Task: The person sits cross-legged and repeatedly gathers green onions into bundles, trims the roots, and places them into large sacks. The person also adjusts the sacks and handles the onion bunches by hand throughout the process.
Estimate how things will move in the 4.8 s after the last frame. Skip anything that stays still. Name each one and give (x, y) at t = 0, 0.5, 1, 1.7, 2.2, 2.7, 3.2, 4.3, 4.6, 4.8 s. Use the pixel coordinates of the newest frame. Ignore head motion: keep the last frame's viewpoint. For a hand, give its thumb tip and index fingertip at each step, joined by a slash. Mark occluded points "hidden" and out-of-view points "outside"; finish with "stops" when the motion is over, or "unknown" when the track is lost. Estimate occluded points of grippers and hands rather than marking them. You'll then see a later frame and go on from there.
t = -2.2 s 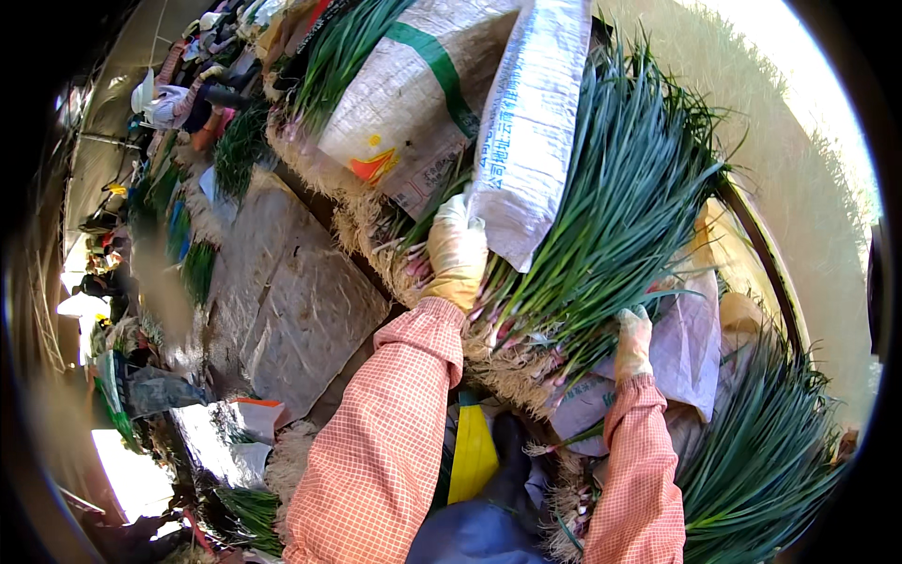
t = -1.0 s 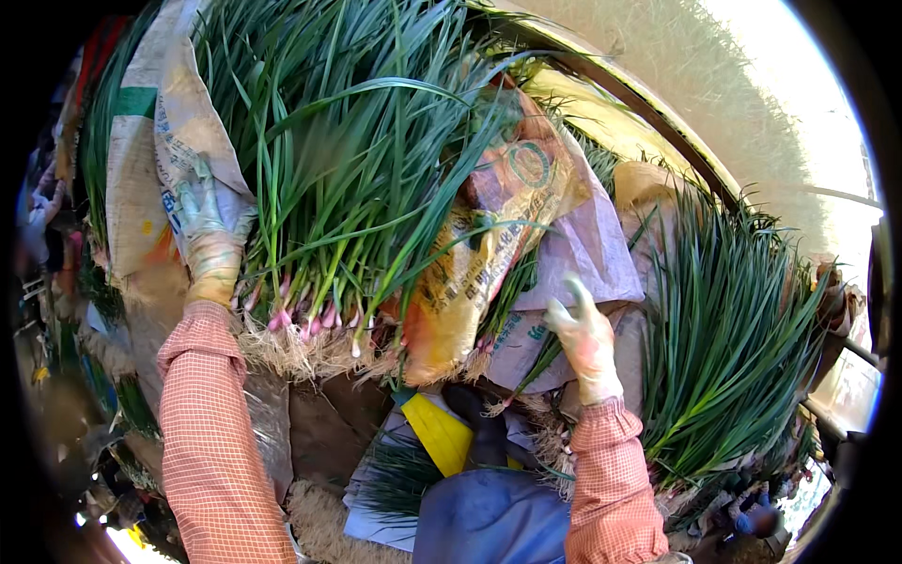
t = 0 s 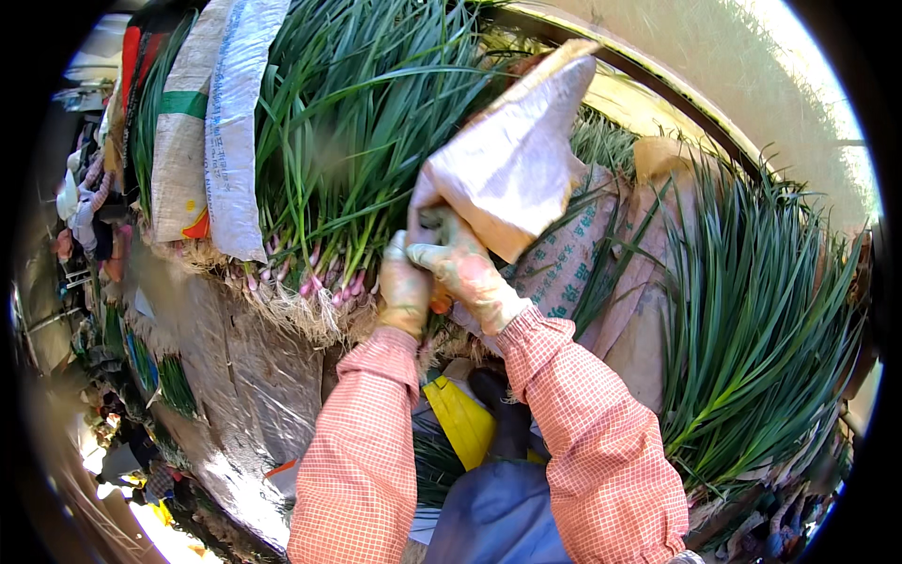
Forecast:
orange-yellow printed sack: (443, 293) (343, 303) (196, 133) (226, 198) stops
plain pale lilac sack: (510, 155) (312, 138) (418, 160) stops
pinkish sack with green lettering: (564, 261) (564, 261) (564, 261) (564, 261) (564, 261) (537, 247) (528, 246) (556, 268) (562, 268) (552, 278)
loose handful of green onions: hidden hidden (415, 185) (486, 224) (439, 221) (478, 210) stops
left hand: (404, 236)/(421, 228) (275, 353)/(270, 323) (234, 191)/(214, 170) (425, 363)/(441, 345) (411, 265)/(412, 259) (438, 287)/(423, 296) (474, 319)/(441, 305) (524, 353)/(504, 335) (522, 350)/(508, 338) (522, 352)/(502, 346)
right hand: (415, 253)/(420, 228) (432, 256)/(454, 215) (346, 335)/(329, 343) (454, 277)/(461, 268) (452, 319)/(457, 288) (491, 285)/(475, 273) (503, 290)/(482, 286) (548, 322)/(513, 326) (539, 331)/(503, 323) (493, 368)/(484, 363)

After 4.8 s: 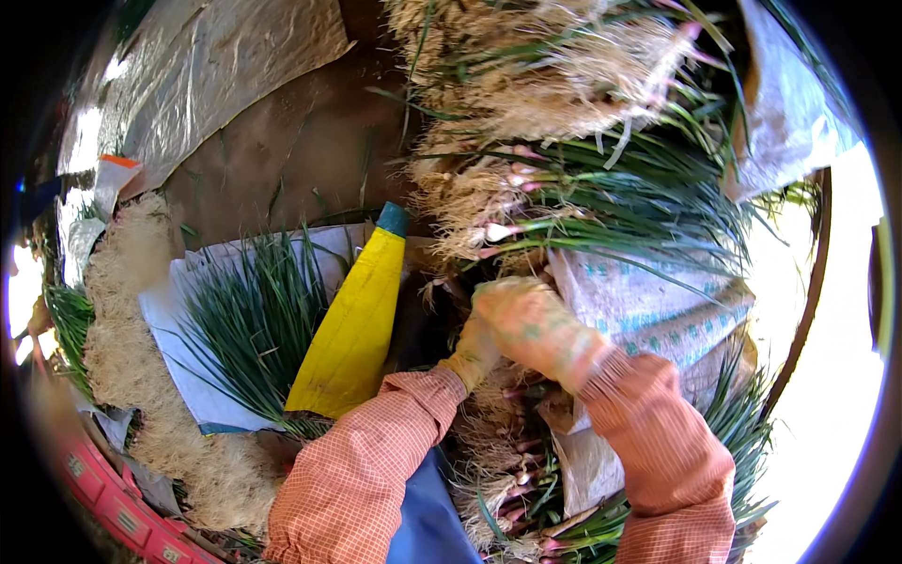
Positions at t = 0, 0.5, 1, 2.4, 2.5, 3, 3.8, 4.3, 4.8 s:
pinkish sack with green lettering: (655, 310) (691, 284) (670, 280) (659, 319) stops
tan sack with faded grey print: (589, 465) (589, 465) (589, 465) (665, 460) (665, 467) (659, 452) (692, 464) stops
large heap of green onions: (719, 465) hidden hidden (675, 534) (678, 544) (673, 541) (637, 546) outside outside
small bunch of green onions: hidden hidden hidden hidden hidden hidden (598, 515) outside outside
left hand: (520, 318)/(503, 287) (447, 155)/(435, 135) (498, 206)/(506, 211) (578, 522)/(568, 481) (566, 536)/(568, 500) (576, 502)/(561, 449) (531, 560)/(542, 530) outside outside
right hand: (508, 307)/(505, 291) (563, 195)/(564, 172) (550, 239)/(536, 213) (588, 534)/(586, 534) (587, 555)/(587, 552) (591, 532)/(598, 529) outside outside outside

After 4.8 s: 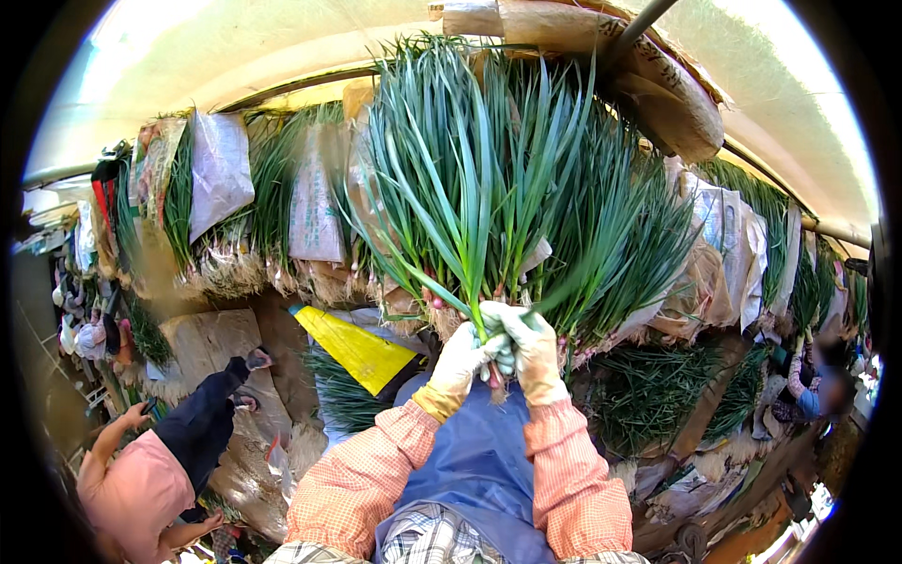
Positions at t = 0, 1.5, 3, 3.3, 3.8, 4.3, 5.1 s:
small bunch of green onions: (465, 254) (486, 266) (494, 293) (318, 313) (427, 266) (428, 279) (430, 261)
left hand: (502, 338)/(505, 330) (537, 358)/(526, 340) (533, 379)/(523, 366) (465, 362)/(449, 341) (495, 326)/(495, 321) (493, 360)/(495, 349) (498, 343)/(492, 327)
right hand: (508, 312)/(496, 311) (631, 361)/(615, 346) (640, 353)/(621, 333) (478, 319)/(506, 285) (544, 317)/(553, 309) (513, 341)/(503, 341) (547, 340)/(537, 339)

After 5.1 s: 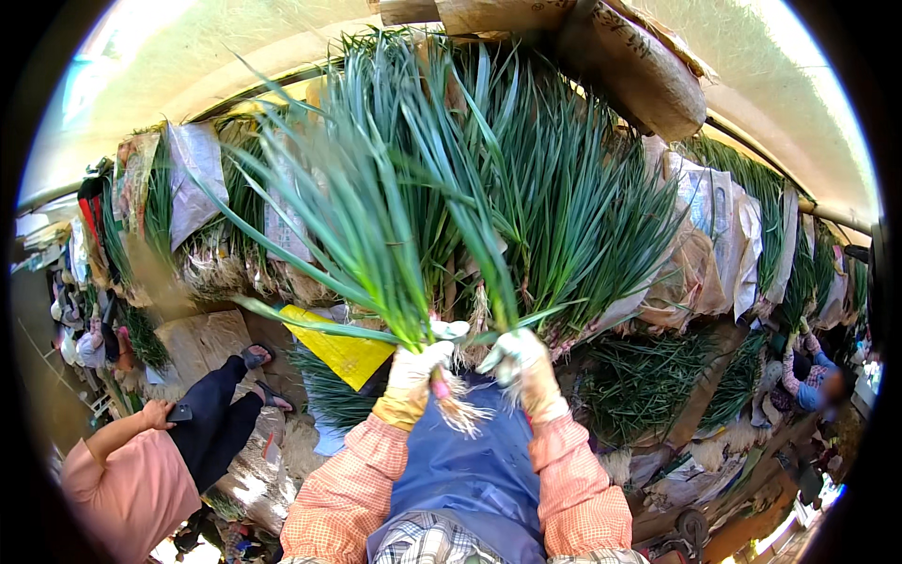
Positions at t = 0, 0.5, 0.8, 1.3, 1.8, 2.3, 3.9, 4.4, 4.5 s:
small bunch of green onions: (378, 261) (417, 272) (408, 281) (411, 292) (375, 271) (353, 218) (369, 385) (370, 378) (365, 375)
left hand: (449, 344)/(444, 327) (462, 349)/(460, 339) (454, 355)/(455, 345) (454, 366)/(456, 360) (457, 371)/(465, 362) (473, 369)/(479, 365) (417, 373)/(416, 370) (408, 368)/(402, 381) (409, 367)/(403, 378)
right hand: (504, 340)/(495, 338) (455, 318)/(459, 303) (534, 306)/(514, 302) (482, 334)/(476, 333) (438, 363)/(435, 356) (441, 379)/(430, 371) (462, 381)/(460, 377) (450, 390)/(447, 385) (446, 391)/(442, 386)

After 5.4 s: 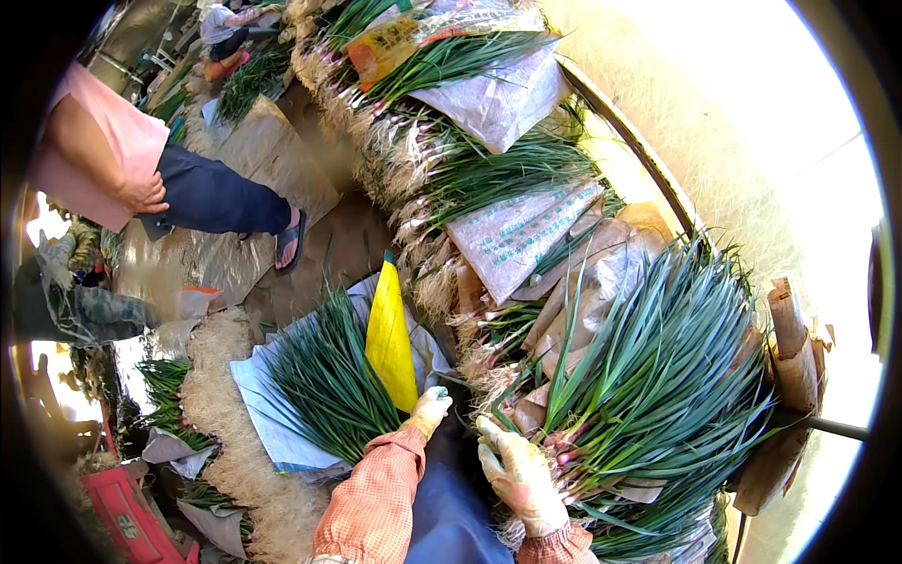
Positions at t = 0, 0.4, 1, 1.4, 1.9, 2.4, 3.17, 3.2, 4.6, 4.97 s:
pinkish sack with green lettering: (521, 233) (521, 233) (501, 178) (502, 184) (526, 223) stops
folded beige sack: (578, 261) (578, 261) (578, 261) (501, 308) (520, 305) (502, 305) (528, 361) (524, 359) (528, 285) (528, 285)
thick bunch of green onions: hidden hidden (463, 221) (463, 221) (463, 221) (463, 221) (463, 221) (463, 221) (437, 272) (445, 266)
left hand: (451, 398)/(446, 390) (448, 328)/(451, 322) (474, 178)/(478, 185) (463, 178)/(465, 189) (487, 238)/(478, 235) (509, 254)/(482, 229) (536, 321)/(534, 313) (535, 323)/(534, 314) (442, 267)/(449, 281) (433, 274)/(444, 286)
right hand: (483, 448)/(484, 423) (494, 306)/(504, 306) (475, 204)/(472, 201) (495, 279)/(495, 281) (498, 287)/(496, 284) (519, 282)/(519, 281) (509, 300)/(491, 292) (498, 289)/(479, 281) (447, 275)/(461, 287) (447, 292)/(455, 301)

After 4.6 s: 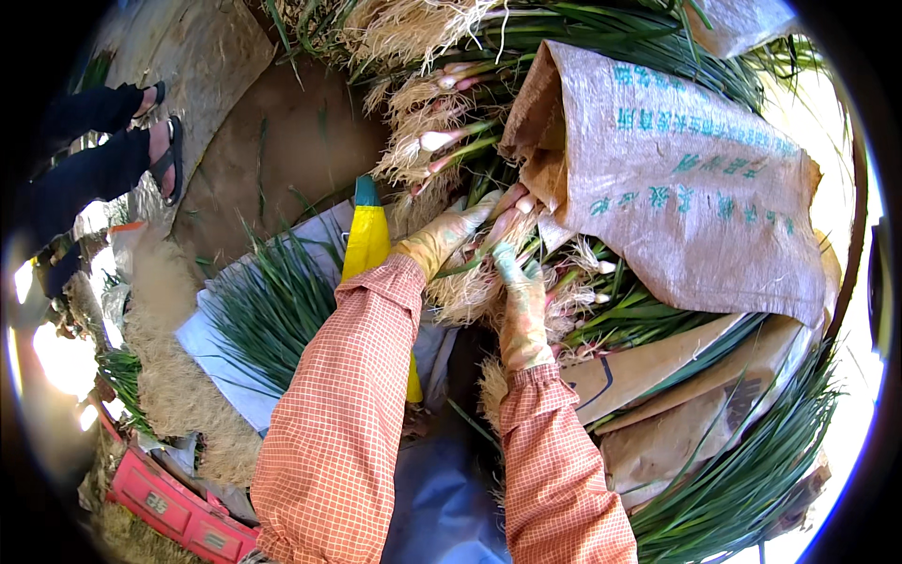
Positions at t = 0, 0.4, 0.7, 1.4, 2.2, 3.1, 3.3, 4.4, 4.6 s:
thick bunch of green onions: (486, 247) (516, 280) (535, 371) (638, 544) (693, 522) hidden hidden hidden hidden
left hand: (486, 197)/(491, 208) (477, 256)/(489, 256) (459, 411)/(489, 392) outside (602, 558)/(600, 548) (518, 409)/(522, 390) (422, 230)/(422, 210) (391, 130)/(380, 138) (460, 115)/(450, 120)
right hand: (502, 248)/(517, 250) (505, 316)/(510, 306) (478, 446)/(505, 411) outside outside (522, 259)/(553, 241) (511, 227)/(526, 241) (525, 213)/(516, 207) (517, 204)/(505, 197)

